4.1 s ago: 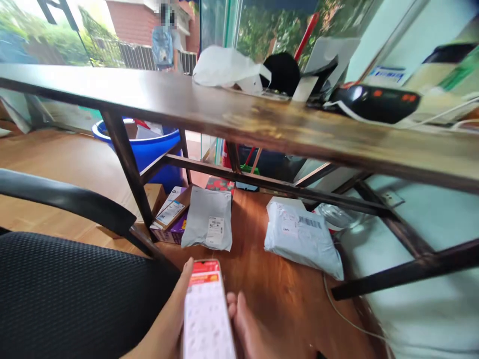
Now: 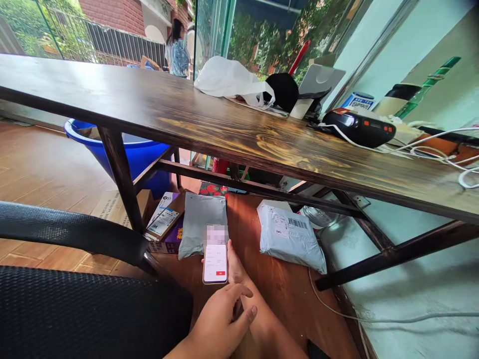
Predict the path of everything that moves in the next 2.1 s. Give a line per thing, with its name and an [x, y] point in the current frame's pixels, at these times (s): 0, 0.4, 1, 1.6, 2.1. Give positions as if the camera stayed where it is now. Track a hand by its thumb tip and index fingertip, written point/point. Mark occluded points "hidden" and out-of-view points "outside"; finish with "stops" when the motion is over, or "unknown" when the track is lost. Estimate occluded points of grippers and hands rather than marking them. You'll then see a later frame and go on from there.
smartphone: [216, 255] [225, 262] [256, 264] [250, 257] [248, 258]
left hand: [253, 308]/[253, 300] outside/[272, 338] outside/[279, 350] outside/[274, 347] [263, 357]/[274, 346]
right hand: [225, 263]/[212, 265] [231, 266]/[228, 246] [263, 261]/[256, 248] [257, 256]/[252, 244] [255, 255]/[251, 247]

